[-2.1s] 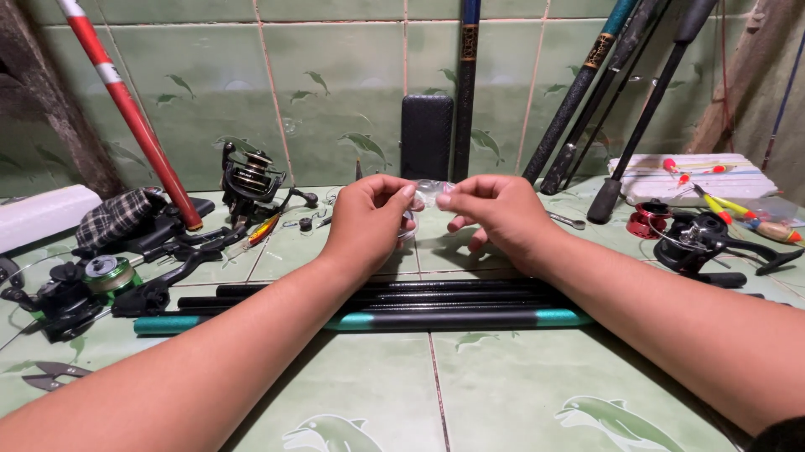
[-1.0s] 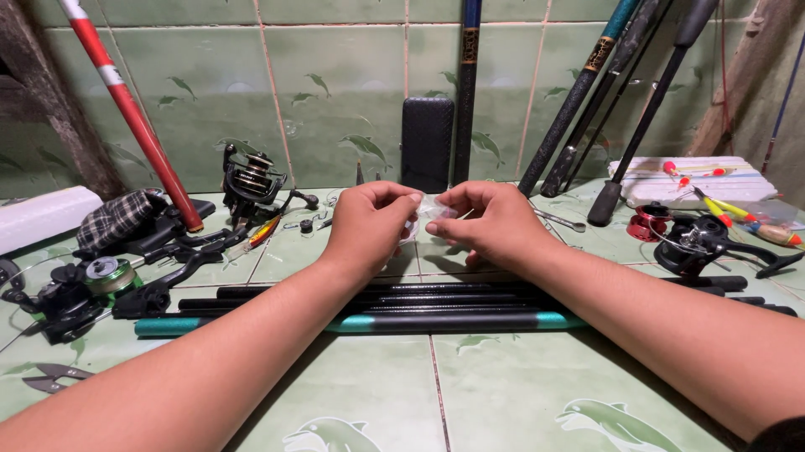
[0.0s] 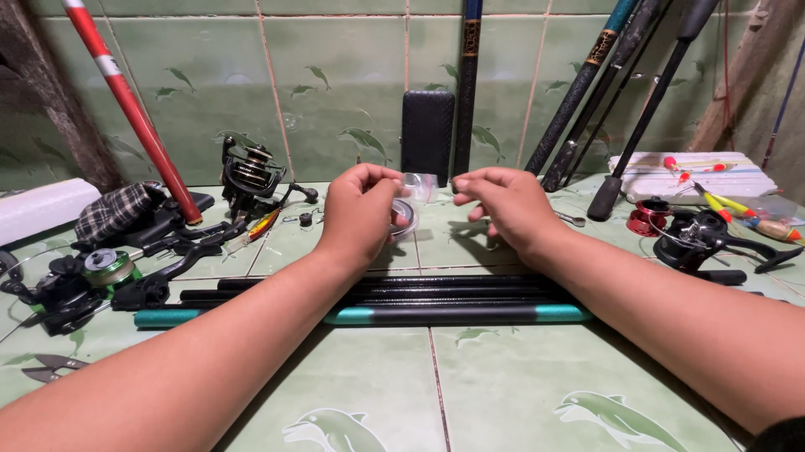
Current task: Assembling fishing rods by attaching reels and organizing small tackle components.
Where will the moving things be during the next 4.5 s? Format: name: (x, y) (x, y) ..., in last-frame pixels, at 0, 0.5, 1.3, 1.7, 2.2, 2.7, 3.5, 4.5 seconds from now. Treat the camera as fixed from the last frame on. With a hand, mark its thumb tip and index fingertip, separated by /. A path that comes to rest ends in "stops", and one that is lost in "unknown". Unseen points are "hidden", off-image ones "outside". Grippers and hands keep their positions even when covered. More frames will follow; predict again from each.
left hand: (395, 185)/(403, 179) (419, 189)/(417, 174) (428, 196)/(429, 194) (425, 189)/(428, 196) (428, 193)/(429, 192) (390, 177)/(392, 174) (420, 225)/(431, 220) (430, 204)/(434, 205)
right hand: (459, 186)/(458, 181) (446, 203)/(446, 200) (439, 204)/(437, 200) (436, 203)/(438, 198) (440, 202)/(442, 200) (474, 161)/(466, 159) (471, 239)/(471, 238) (451, 190)/(458, 195)

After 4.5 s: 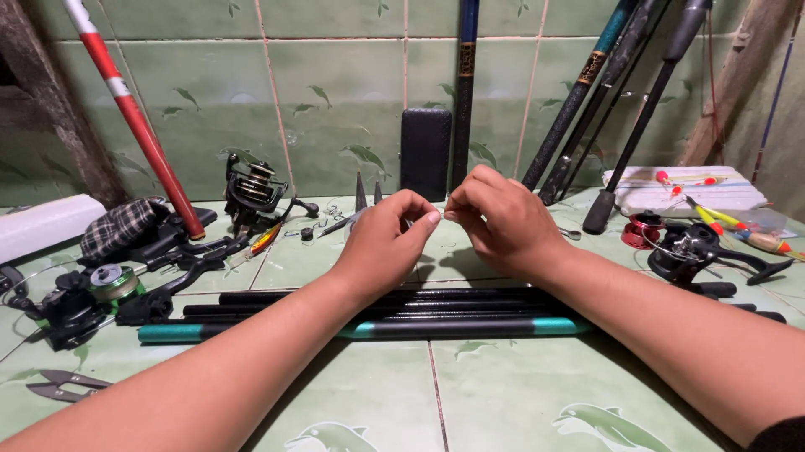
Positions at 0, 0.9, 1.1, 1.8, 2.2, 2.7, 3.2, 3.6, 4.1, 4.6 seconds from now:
left hand: (430, 219)/(434, 220) (438, 232)/(435, 232) (435, 226)/(434, 226) (428, 225)/(428, 230) (427, 226)/(428, 233) (428, 227)/(429, 231) (432, 233)/(429, 236) (433, 234)/(433, 239) (426, 234)/(434, 245) (432, 237)/(434, 243)
right hand: (451, 206)/(458, 210) (454, 215)/(457, 222) (453, 214)/(457, 223) (458, 204)/(449, 206) (449, 217)/(441, 209) (449, 221)/(446, 223) (455, 227)/(452, 228) (455, 229)/(454, 233) stops

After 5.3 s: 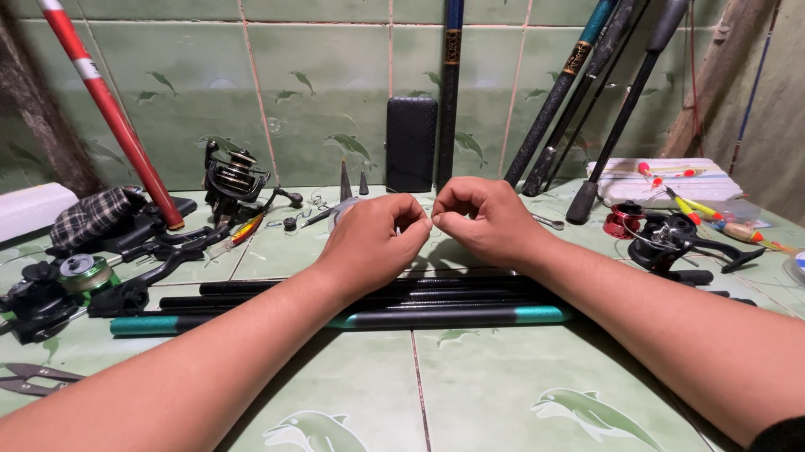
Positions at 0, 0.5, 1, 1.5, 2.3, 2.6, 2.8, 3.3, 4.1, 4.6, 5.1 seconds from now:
small metal clippers: hidden hidden (486, 211) (477, 213) (458, 191) (455, 190) (448, 194) (436, 202) (434, 200) stops
left hand: (422, 225)/(420, 237) (406, 213)/(411, 220) (394, 205)/(400, 210) (394, 201)/(400, 207) (396, 202)/(400, 204) (395, 201)/(400, 203) (396, 201)/(401, 202) (400, 197)/(405, 200) (406, 196)/(412, 196) (408, 195)/(415, 193) (410, 192)/(415, 189)
right hand: (441, 218)/(442, 224) (469, 182)/(458, 196) (504, 200)/(500, 203) (488, 219)/(492, 223) (459, 200)/(453, 198) (459, 194)/(449, 198) (454, 197)/(445, 201) (441, 209)/(430, 214) (436, 203)/(432, 217) stops

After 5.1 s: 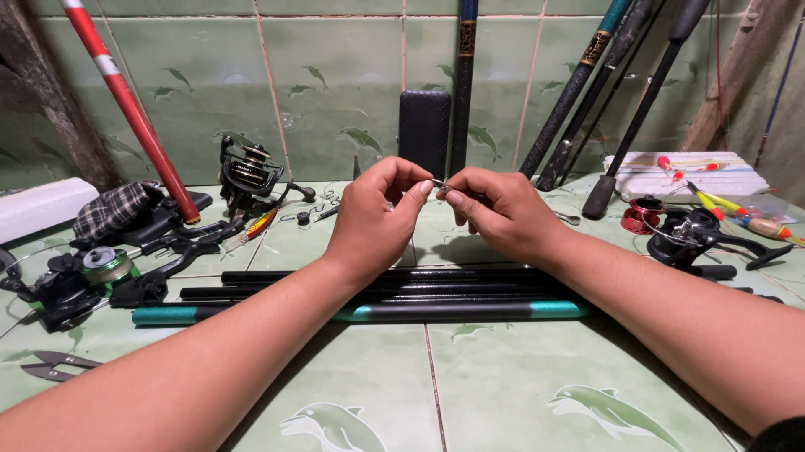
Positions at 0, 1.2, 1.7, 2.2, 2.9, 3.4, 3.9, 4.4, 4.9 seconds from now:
left hand: (423, 186)/(428, 182) (428, 192)/(430, 185) (429, 186)/(431, 185) (436, 187)/(434, 179) (437, 188)/(439, 185) (439, 190)/(439, 187) stops
right hand: (450, 192)/(447, 207) (451, 187)/(452, 196) (451, 180)/(452, 193) (450, 182)/(448, 191) (442, 193)/(450, 196) (448, 212)/(451, 221) (447, 209)/(454, 219) (447, 203)/(451, 214) (447, 214)/(452, 221)

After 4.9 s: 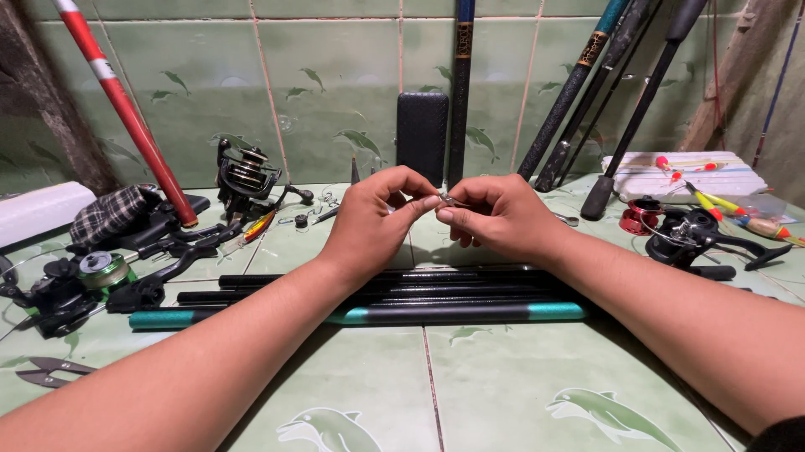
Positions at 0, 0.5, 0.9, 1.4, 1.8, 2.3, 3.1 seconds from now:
small metal clippers: (453, 202) (452, 200) (458, 206) (445, 200) (451, 194) (461, 184) (499, 187)
left hand: (439, 196)/(437, 195) (430, 195)/(430, 192) (420, 200)/(422, 202) (414, 201)/(419, 200) (414, 200)/(417, 197) (415, 199)/(418, 198) (408, 200)/(411, 199)
right hand: (444, 217)/(449, 224) (445, 213)/(444, 209) (449, 208)/(446, 206) (448, 203)/(445, 200) (450, 204)/(440, 204) (461, 185)/(449, 201) (510, 189)/(505, 193)

